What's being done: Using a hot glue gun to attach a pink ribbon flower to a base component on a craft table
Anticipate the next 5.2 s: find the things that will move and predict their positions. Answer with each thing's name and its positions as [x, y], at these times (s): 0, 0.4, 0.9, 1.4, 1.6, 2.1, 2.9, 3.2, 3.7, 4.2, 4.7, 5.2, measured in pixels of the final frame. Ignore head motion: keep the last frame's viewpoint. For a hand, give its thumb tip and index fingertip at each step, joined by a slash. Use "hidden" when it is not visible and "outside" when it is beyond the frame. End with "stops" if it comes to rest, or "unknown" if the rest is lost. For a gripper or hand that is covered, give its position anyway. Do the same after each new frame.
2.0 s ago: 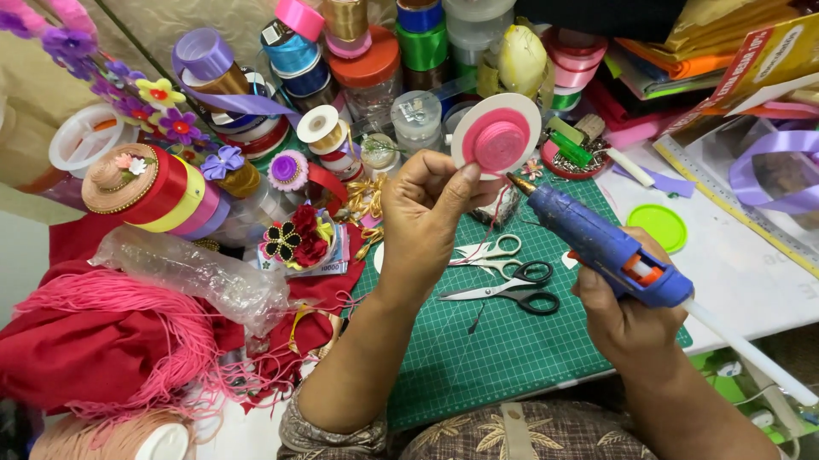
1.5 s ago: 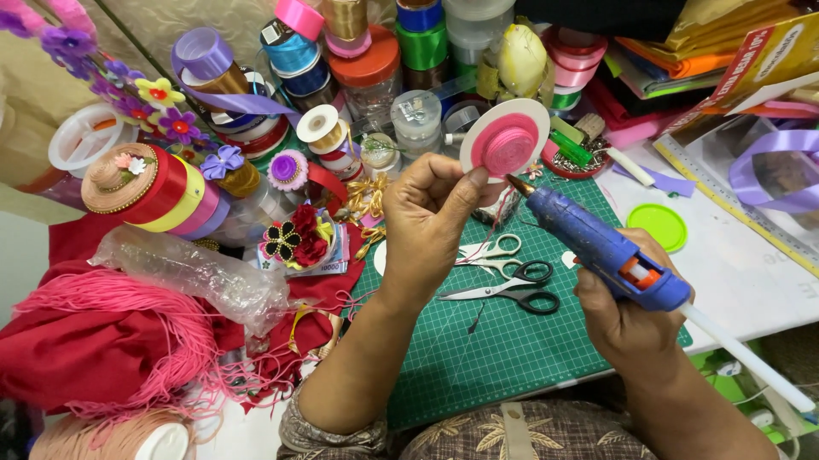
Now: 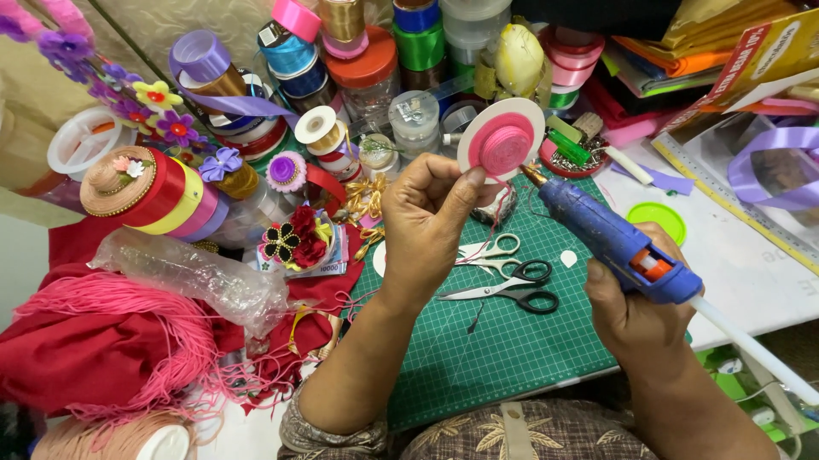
white disc with pink coiled center: [502, 141] [502, 142] [503, 142] [509, 146] [510, 147] [517, 151] [518, 152] [506, 146] [435, 114] [425, 109] [414, 108] [418, 111]
blue hot glue gun: [614, 239] [597, 247] [618, 237] [632, 230] [639, 227] [649, 220] [650, 217] [638, 223] [605, 187] [538, 192] [542, 202] [536, 215]
loose pink cord: [498, 217] [496, 221] [498, 218] [504, 217] [505, 220] [507, 217] [507, 219] [502, 217] [458, 225] [448, 222] [441, 220] [442, 189]
left hand: [478, 175]/[471, 183] [480, 174]/[475, 181] [479, 175]/[473, 182] [482, 177]/[480, 181] [485, 178]/[481, 182] [493, 181]/[488, 183] [493, 182]/[487, 185] [480, 176]/[479, 180] [417, 152]/[415, 155] [406, 143]/[407, 145] [396, 142]/[397, 144] [401, 145]/[400, 156]
right hand: [597, 261]/[608, 251] [581, 269]/[591, 256] [601, 262]/[617, 252] [611, 257]/[627, 237] [616, 254]/[634, 228] [623, 251]/[652, 225] [623, 246]/[644, 238] [616, 251]/[635, 246] [600, 214]/[602, 229] [541, 212]/[546, 209] [569, 248]/[585, 209] [429, 225]/[458, 182]

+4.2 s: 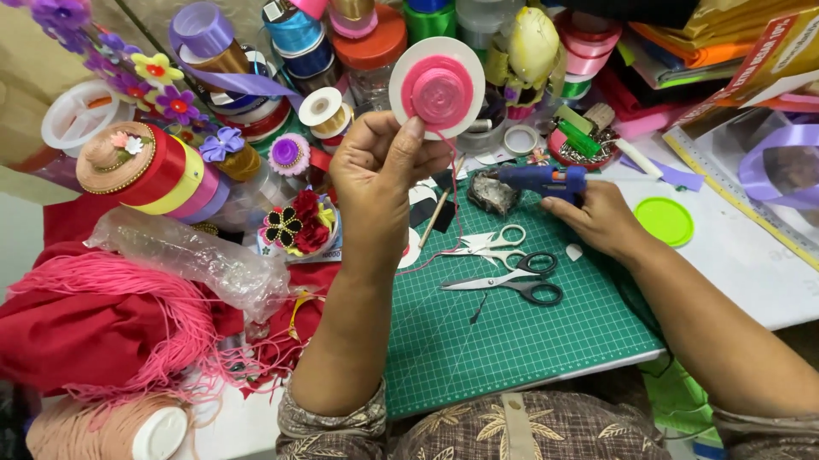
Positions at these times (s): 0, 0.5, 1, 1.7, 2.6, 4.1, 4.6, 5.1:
white disc with pink coiled center: [436, 88] [426, 86] [430, 89] [425, 94] [452, 116] [454, 105] stops
blue hot glue gun: [544, 181] [548, 191] [545, 206] stops
loose pink cord: [456, 207] [448, 204] [451, 173] [490, 208] [497, 206] [497, 209] [496, 208] [504, 212]
left hand: [416, 123]/[416, 126] [405, 122]/[406, 124] [410, 125]/[409, 137] [402, 124]/[406, 129] [423, 138]/[424, 134] [458, 149]/[445, 129] [472, 152]/[460, 128] [465, 155]/[451, 132]
right hand: [545, 202]/[550, 199] [573, 239]/[590, 200] [436, 210]/[466, 167] [471, 145]/[479, 133] [482, 141]/[487, 106] [478, 144]/[482, 145] [481, 140]/[491, 154] [486, 146]/[498, 147]

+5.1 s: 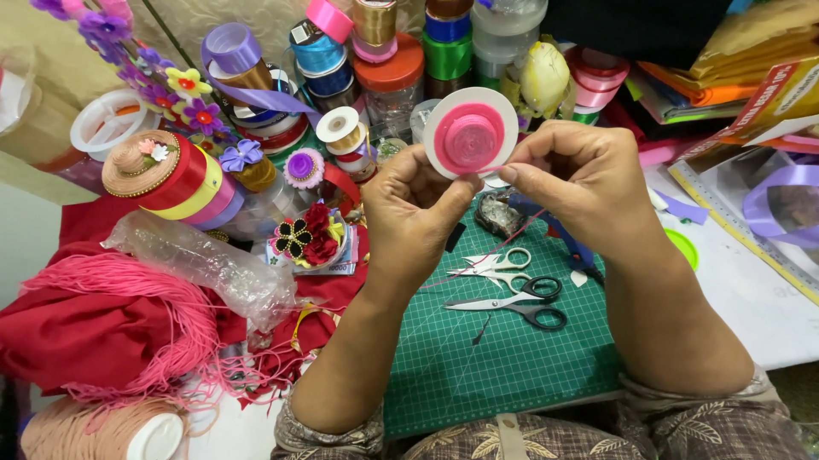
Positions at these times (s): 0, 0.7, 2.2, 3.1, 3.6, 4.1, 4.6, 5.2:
white disc with pink coiled center: [471, 134] [477, 142] [474, 155] [465, 145] [467, 151] [468, 154] [474, 143] [465, 146]
left hand: [479, 178]/[467, 156] [481, 183]/[472, 167] [484, 196]/[482, 154] [492, 177]/[474, 148] [480, 187]/[474, 160] [479, 191]/[477, 158] [488, 183]/[474, 145] [491, 179]/[472, 146]

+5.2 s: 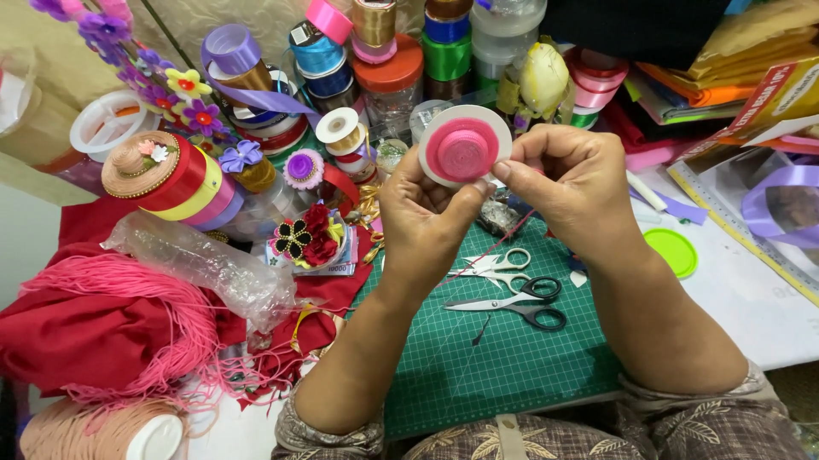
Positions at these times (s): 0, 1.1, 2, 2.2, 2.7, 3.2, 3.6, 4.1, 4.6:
white disc with pink coiled center: [465, 147] [465, 151] [473, 137] [471, 139] [496, 123] [500, 119] [493, 129] [508, 114] [476, 129]
left hand: [491, 180]/[472, 147] [469, 191]/[469, 149] [455, 165]/[442, 137] [450, 165]/[441, 135] [306, 131]/[325, 131] [427, 145]/[435, 126] [425, 149]/[432, 161] [274, 166]/[288, 106] [481, 172]/[437, 117]
right hand: [495, 164]/[505, 171] [487, 170]/[505, 184] [493, 160]/[504, 174] [493, 162]/[502, 174] [525, 148]/[527, 159] [524, 144]/[527, 153] [513, 153]/[520, 161] [530, 143]/[533, 151] [485, 159]/[497, 177]

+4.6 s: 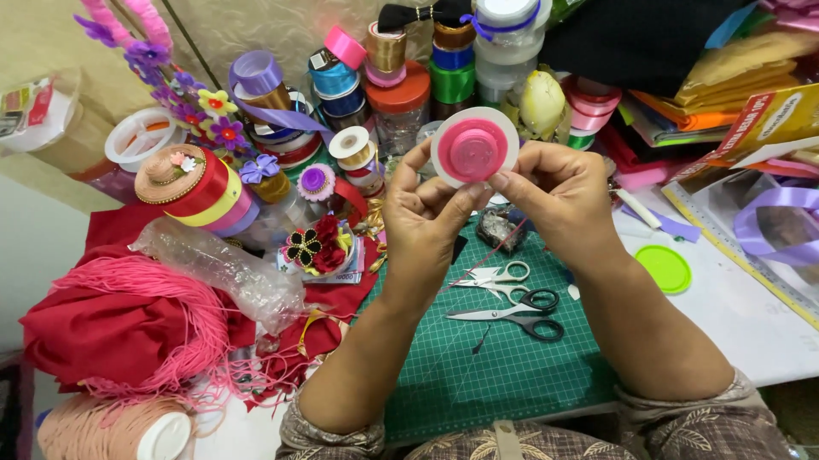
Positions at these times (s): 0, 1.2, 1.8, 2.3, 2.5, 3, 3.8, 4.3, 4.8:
white disc with pink coiled center: [475, 148] [503, 174] [511, 191] [499, 196] [497, 203] [499, 206] [502, 211] [503, 206] [481, 174]
loose pink cord: [509, 239] [509, 246] [494, 252] [476, 255] [474, 259] [477, 258] [478, 262] [476, 263] [467, 255]
left hand: [479, 186]/[440, 137] [493, 203]/[431, 125] [496, 219]/[440, 125] [485, 216]/[439, 123] [484, 221]/[442, 126] [483, 227]/[451, 128] [485, 232]/[459, 131] [486, 226]/[453, 127] [471, 201]/[413, 113]
right hand: [482, 175]/[493, 191] [505, 173]/[505, 169] [504, 179]/[499, 165] [514, 179]/[514, 176] [512, 181]/[513, 182] [509, 180]/[513, 188] [509, 185]/[511, 191] [507, 182]/[499, 173] [606, 134]/[592, 98]

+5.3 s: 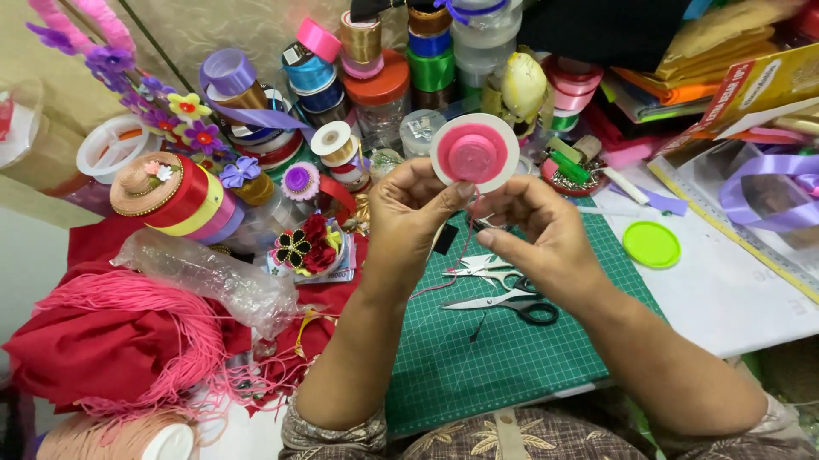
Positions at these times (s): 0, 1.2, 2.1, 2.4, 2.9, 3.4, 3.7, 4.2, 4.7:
white disc with pink coiled center: [473, 153] [449, 184] [450, 177] [454, 179] [460, 183] [461, 183] [461, 182] [464, 183] [467, 186]
blue hot glue gun: hidden [544, 211] [565, 274] [562, 273] [561, 272] [558, 272] [564, 270] [573, 265] [584, 256]
loose pink cord: [468, 236] [467, 258] [457, 249] [458, 252] [461, 251] stops
left hand: [481, 185]/[466, 162] [455, 211]/[450, 194] [459, 210]/[443, 201] [460, 210]/[447, 202] [466, 212]/[453, 206] [466, 213]/[454, 208] [466, 213]/[454, 206] [469, 214]/[458, 210] [469, 212]/[463, 210]
right hand: [477, 239]/[483, 194] [548, 246]/[555, 229] [551, 288]/[544, 299] [548, 296]/[555, 269] [547, 292]/[554, 268] [544, 288]/[553, 269] [551, 288]/[558, 270] [560, 281]/[567, 267] [569, 272]/[578, 263]

